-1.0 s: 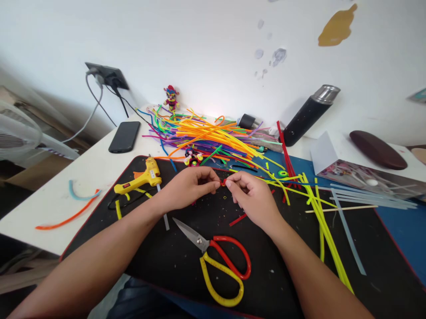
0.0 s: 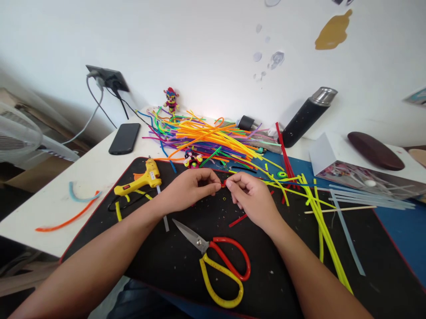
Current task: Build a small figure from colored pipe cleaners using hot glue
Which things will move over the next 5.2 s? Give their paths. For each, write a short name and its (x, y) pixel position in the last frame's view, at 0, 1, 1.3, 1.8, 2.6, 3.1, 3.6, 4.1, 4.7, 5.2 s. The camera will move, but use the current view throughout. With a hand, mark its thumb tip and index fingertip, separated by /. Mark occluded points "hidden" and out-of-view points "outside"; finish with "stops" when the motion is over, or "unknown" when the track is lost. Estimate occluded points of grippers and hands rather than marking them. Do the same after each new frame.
left hand: (222, 187)/(218, 191) (225, 185)/(218, 192) (226, 185)/(219, 191) (226, 187)/(218, 192) (226, 190)/(223, 190) (224, 181)/(219, 184) (223, 175)/(216, 178) (226, 180)/(218, 183) (220, 191)/(217, 193) (218, 191)/(216, 193)
right hand: (226, 182)/(226, 188) (224, 187)/(220, 188) (225, 184)/(223, 188) (224, 185)/(222, 189) (227, 179)/(226, 185) (225, 181)/(224, 186) (226, 180)/(225, 185) (225, 181)/(224, 186) (226, 193)/(224, 198) (224, 193)/(222, 197)

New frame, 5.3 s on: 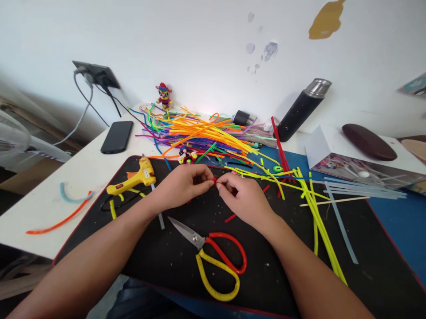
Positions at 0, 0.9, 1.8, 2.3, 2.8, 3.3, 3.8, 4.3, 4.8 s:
short red pipe cleaner piece: (215, 181) (217, 180) (222, 174) (221, 177) (218, 181) (216, 183) (215, 180) stops
left hand: (215, 183)/(211, 186) (218, 180)/(212, 183) (215, 170)/(212, 173) (214, 175)/(214, 171) (215, 184)/(219, 181) (214, 187)/(213, 190) (215, 183)/(211, 185) (218, 181)/(213, 183) (219, 182)/(214, 182)
right hand: (220, 186)/(218, 189) (220, 181)/(219, 184) (227, 175)/(228, 181) (225, 178)/(225, 183) (221, 183)/(221, 189) (221, 187)/(221, 192) (218, 184)/(218, 188) (218, 183)/(218, 185) (220, 181)/(219, 184)

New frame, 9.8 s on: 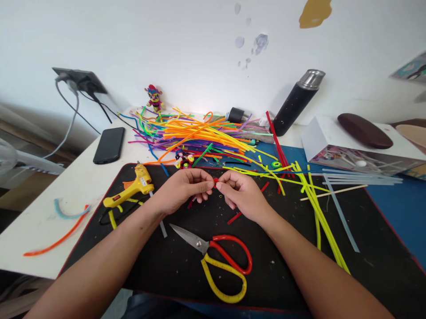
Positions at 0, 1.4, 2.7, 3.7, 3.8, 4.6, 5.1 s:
left hand: (221, 186)/(213, 188) (222, 189)/(214, 190) (221, 185)/(213, 186) (212, 191)/(212, 195) (212, 191)/(212, 195) (218, 186)/(213, 185) (211, 186)/(214, 189)

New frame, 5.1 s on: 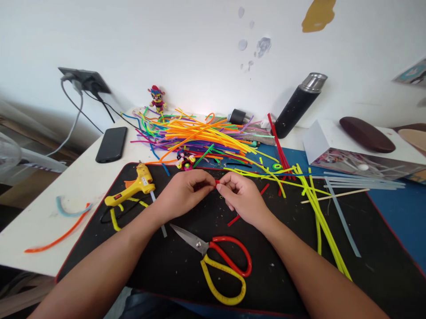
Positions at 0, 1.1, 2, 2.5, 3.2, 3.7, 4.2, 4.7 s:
left hand: (212, 187)/(215, 190) (221, 183)/(214, 189) (217, 183)/(213, 188) (219, 184)/(214, 185) (218, 185)/(213, 187) (220, 187)/(214, 185) stops

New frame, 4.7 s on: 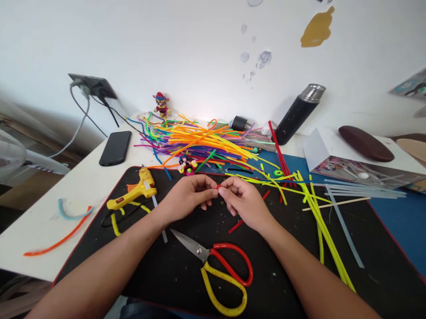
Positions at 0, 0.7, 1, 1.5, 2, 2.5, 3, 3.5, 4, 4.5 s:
left hand: (223, 193)/(217, 194) (223, 192)/(216, 196) (217, 196)/(212, 197) (219, 194)/(214, 195) (215, 197)/(211, 197) (212, 193)/(209, 193) (213, 198)/(210, 197) (215, 198)/(210, 198) (220, 188)/(213, 197) (217, 184)/(210, 197)

